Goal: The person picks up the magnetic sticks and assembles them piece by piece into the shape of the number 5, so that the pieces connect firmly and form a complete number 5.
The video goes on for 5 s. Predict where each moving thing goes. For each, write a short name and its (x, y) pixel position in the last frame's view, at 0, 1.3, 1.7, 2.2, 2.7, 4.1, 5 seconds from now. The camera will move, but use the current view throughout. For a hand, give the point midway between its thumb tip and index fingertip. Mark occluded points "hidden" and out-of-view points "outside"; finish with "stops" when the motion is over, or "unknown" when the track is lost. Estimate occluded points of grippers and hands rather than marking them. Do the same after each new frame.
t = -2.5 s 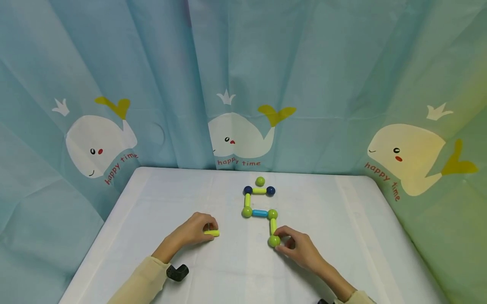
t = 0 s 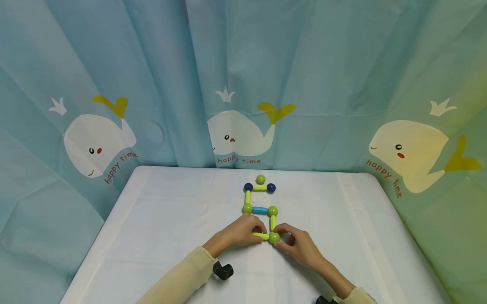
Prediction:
green magnetic ball: (260, 179) (260, 179) (260, 179) (261, 179) (261, 179) (249, 179) (235, 221)
left hand: (274, 237) (272, 187) (271, 177) (274, 176) (273, 178) (261, 180) (247, 223)

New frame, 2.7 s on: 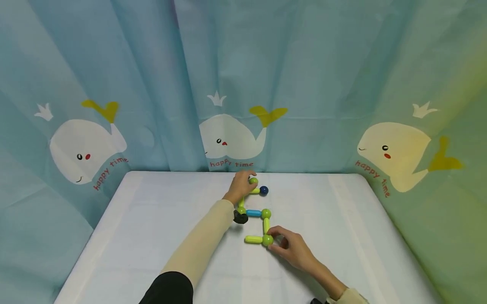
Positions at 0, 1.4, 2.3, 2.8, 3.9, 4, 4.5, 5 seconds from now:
lime green magnetic stick: (253, 240) (253, 240) (254, 239) (253, 234) (252, 230) stops
green magnetic ball: (253, 182) (242, 182) (228, 224) (233, 229) stops
magnetic stick and ball assembly: (253, 214) (253, 214) (253, 213) (253, 209) (252, 206) stops
left hand: (266, 180) (254, 183) (240, 226) (245, 230) (250, 230) stops
right hand: (277, 241) (277, 241) (276, 240) (276, 235) (274, 230) stops

